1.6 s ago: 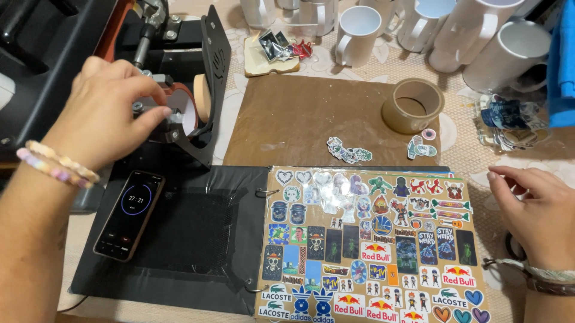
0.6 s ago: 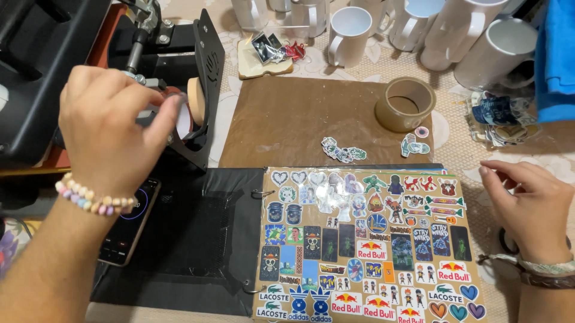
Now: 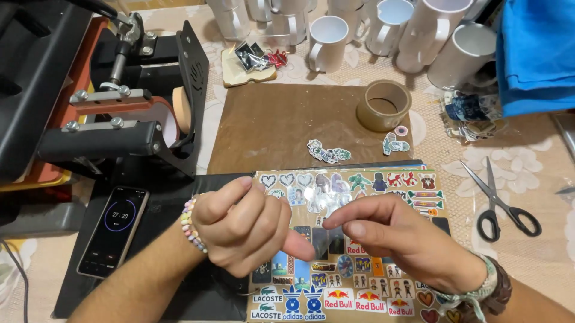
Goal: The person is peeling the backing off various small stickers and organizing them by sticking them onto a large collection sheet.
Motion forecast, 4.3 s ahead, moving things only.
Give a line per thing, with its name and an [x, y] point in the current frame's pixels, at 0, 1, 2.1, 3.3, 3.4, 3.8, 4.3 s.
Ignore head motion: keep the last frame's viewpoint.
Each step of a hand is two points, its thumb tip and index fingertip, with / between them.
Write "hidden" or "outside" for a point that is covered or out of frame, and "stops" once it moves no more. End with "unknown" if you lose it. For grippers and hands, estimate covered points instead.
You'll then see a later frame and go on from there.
black-handled scissors: [495, 200] [495, 200] [495, 200] [515, 208] [494, 202] [389, 225] [360, 248]
strip of clear tape: [316, 229] [348, 213] [334, 204] [332, 205] [334, 206] [347, 207] [351, 201]
left hand: [314, 256]/[285, 204] [343, 222]/[337, 211] [332, 209]/[329, 201] [326, 209]/[327, 201] [328, 208]/[331, 201] [339, 210]/[339, 207] [335, 209]/[341, 200]
right hand: [347, 228]/[327, 228] [360, 216]/[357, 211] [524, 229]/[525, 208] [508, 213]/[506, 199] [491, 214]/[480, 197] [375, 266]/[379, 230] [337, 286]/[354, 264]

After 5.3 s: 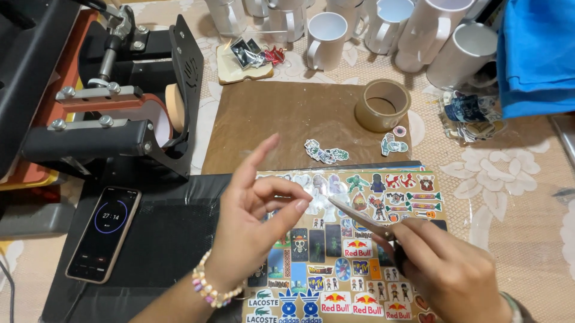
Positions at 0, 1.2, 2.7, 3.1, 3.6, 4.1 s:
black-handled scissors: [377, 230] [499, 208] [488, 212] stops
small green sticker: [340, 154] [340, 154] [339, 154] [337, 170] [337, 175] [336, 176]
strip of clear tape: [279, 133] [273, 140] [263, 137] [302, 127] [304, 123] [305, 121]
left hand: [306, 205]/[275, 139] [301, 199]/[270, 144] [291, 186]/[261, 142] [331, 182]/[298, 130] [332, 180]/[298, 126] [336, 181]/[300, 124]
right hand: [383, 240]/[390, 229] [500, 234]/[512, 205] [345, 161]/[339, 149] [352, 183]/[356, 140] [348, 188]/[356, 142] [343, 191]/[355, 146]

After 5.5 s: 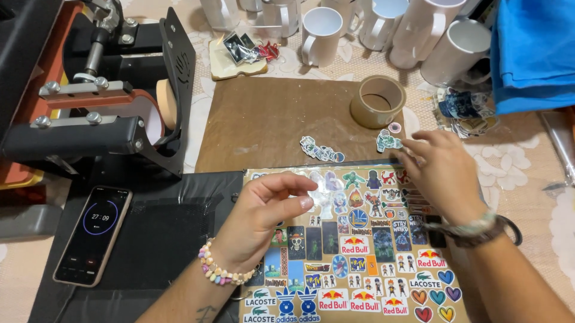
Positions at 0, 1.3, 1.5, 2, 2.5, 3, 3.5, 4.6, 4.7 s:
black-handled scissors: [505, 226] [505, 226] [505, 226] [505, 226] [505, 226] [479, 199] [495, 205] [380, 251] [381, 251]
strip of clear tape: [317, 188] [328, 207] [331, 207] [334, 201] [354, 210] [330, 188] [333, 196] [351, 195] [352, 197]
left hand: [312, 204]/[314, 188] [320, 229]/[325, 208] [320, 228]/[326, 208] [303, 209]/[302, 189] [337, 214]/[335, 206] [325, 194]/[323, 186] [327, 201]/[325, 192] [333, 200]/[332, 194] [333, 201]/[334, 196]
right hand: [396, 155]/[400, 144] [346, 214]/[332, 184] [338, 209]/[335, 209] [365, 205]/[368, 212] [371, 215]/[369, 216] [470, 215]/[481, 196] [490, 233]/[495, 210] [345, 279]/[367, 268] [347, 278]/[367, 268]

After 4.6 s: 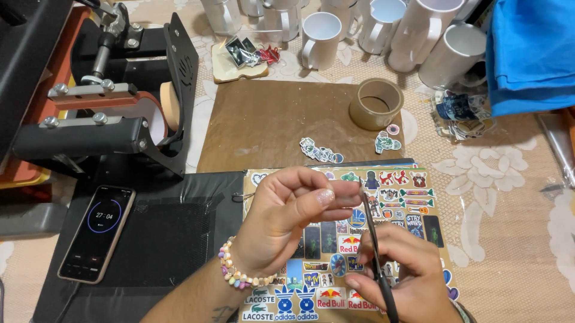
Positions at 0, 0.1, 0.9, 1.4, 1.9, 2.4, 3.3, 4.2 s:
black-handled scissors: [375, 247] [375, 247] [375, 248] [375, 246] [380, 239] [377, 228] [441, 210] [483, 199]
strip of clear tape: [348, 193] [348, 194] [353, 201] [353, 200] [343, 199] [305, 135] [294, 141] [272, 146]
left hand: [330, 197]/[329, 192] [330, 198]/[331, 194] [337, 205]/[335, 200] [336, 204]/[336, 198] [333, 203]/[329, 197] [319, 198]/[304, 139] [315, 201]/[290, 148] [293, 197]/[270, 155]
right hand: [343, 276]/[364, 266] [344, 275]/[364, 266] [341, 277]/[362, 267] [341, 270]/[362, 268] [351, 252]/[374, 250] [407, 235]/[398, 221] [428, 229]/[442, 207] [337, 163]/[338, 154]

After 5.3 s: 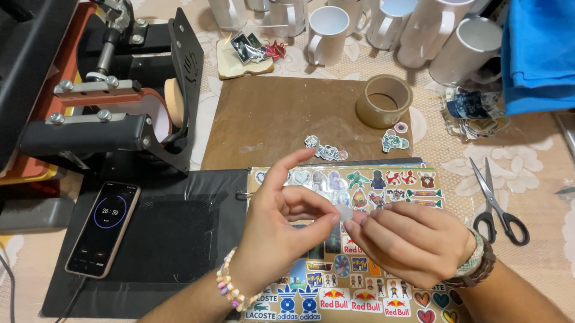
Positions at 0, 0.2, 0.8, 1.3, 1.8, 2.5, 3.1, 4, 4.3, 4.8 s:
black-handled scissors: [491, 201] [491, 201] [491, 201] [491, 201] [491, 201] [491, 201] [491, 201] [491, 201] [490, 199] [515, 208]
small round blue sticker: [343, 213] [345, 213] [351, 217] [358, 229] [355, 230] [357, 238] [347, 238] [352, 226] [349, 216] [350, 213]
left hand: [338, 219]/[315, 154] [340, 220]/[314, 150] [341, 221]/[315, 148] [343, 228]/[317, 152] [342, 228]/[318, 153] [341, 236]/[311, 173] [343, 241]/[299, 170] [348, 228]/[314, 165] [348, 214]/[325, 155] [354, 215]/[327, 145]
right hand: [356, 229]/[350, 229] [353, 232]/[354, 231] [358, 248]/[351, 234] [353, 245]/[353, 239] [353, 246]/[349, 246] [364, 253]/[356, 253] [347, 234]/[356, 238] [388, 222]/[380, 211] [493, 222]/[496, 200] [494, 228]/[526, 193]

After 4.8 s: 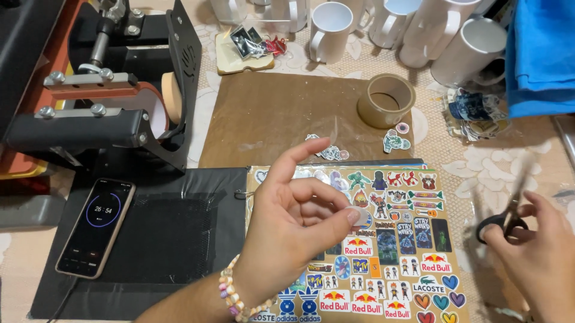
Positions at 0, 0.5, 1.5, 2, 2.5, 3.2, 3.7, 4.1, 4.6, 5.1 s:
black-handled scissors: [512, 208] [383, 258] [373, 247] [380, 243] [475, 183] [490, 160] [401, 232] [388, 234] [389, 233] [391, 219]
small round blue sticker: [359, 216] [362, 228] [364, 224] [364, 228] [362, 179] [394, 133] [389, 139] stops
strip of clear tape: hidden hidden hidden hidden hidden hidden [374, 168] [364, 176] [367, 179] [332, 112]
left hand: [360, 216]/[330, 144] [360, 224]/[332, 149] [360, 228]/[330, 151] [360, 228]/[332, 153] [365, 180]/[343, 129] [390, 131]/[394, 116] [362, 172]/[370, 166] [351, 182]/[362, 173] [352, 183]/[362, 178] [338, 180]/[327, 118]
right hand: [491, 227]/[523, 193] [344, 284]/[357, 261] [343, 260]/[347, 235] [345, 261]/[363, 265] [437, 204]/[462, 172] [458, 180]/[480, 162] [367, 265]/[382, 240] [359, 257]/[374, 243] [359, 248]/[376, 243] [425, 225]/[413, 218]

